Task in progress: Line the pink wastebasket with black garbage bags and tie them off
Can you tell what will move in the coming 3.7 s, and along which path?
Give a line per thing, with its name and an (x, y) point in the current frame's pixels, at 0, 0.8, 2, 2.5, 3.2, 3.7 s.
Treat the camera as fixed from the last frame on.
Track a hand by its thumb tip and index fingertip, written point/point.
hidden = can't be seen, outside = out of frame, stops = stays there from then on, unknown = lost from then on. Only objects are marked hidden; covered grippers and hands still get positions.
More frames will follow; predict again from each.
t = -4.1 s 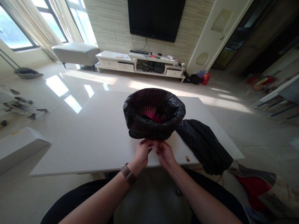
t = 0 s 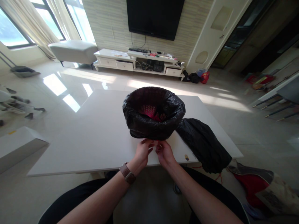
left hand: (154, 141)/(152, 140) (155, 142)/(153, 141) (156, 142)/(155, 141) (158, 142)/(155, 142) stops

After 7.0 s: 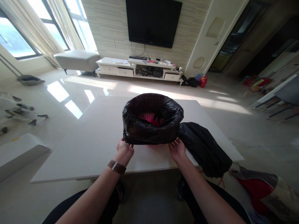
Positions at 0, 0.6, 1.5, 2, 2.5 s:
left hand: (126, 138)/(126, 136) (155, 147)/(161, 154) unknown
right hand: (176, 139)/(176, 139) (146, 156)/(153, 168) unknown

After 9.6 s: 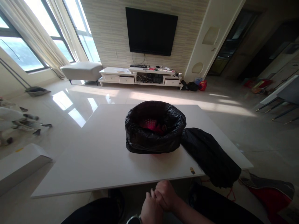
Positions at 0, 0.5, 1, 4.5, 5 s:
left hand: (161, 215)/(162, 198) (163, 212)/(162, 196) (160, 200)/(158, 197) (176, 166)/(176, 162) (173, 168)/(173, 158)
right hand: (155, 192)/(158, 200) (156, 187)/(160, 195) (157, 184)/(157, 190) (178, 155)/(162, 162) (183, 149)/(167, 154)

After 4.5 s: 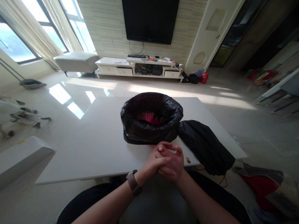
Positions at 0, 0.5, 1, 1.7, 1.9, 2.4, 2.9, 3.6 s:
left hand: (171, 156)/(172, 152) (167, 157)/(168, 149) (165, 153)/(169, 145) (161, 146)/(169, 142) (167, 151)/(169, 141) unknown
right hand: (173, 145)/(157, 152) (178, 140)/(162, 144) (178, 138)/(163, 139) (175, 140)/(165, 137) (179, 138)/(164, 137) (174, 140)/(166, 147) (159, 150)/(154, 149) (151, 157)/(154, 154)

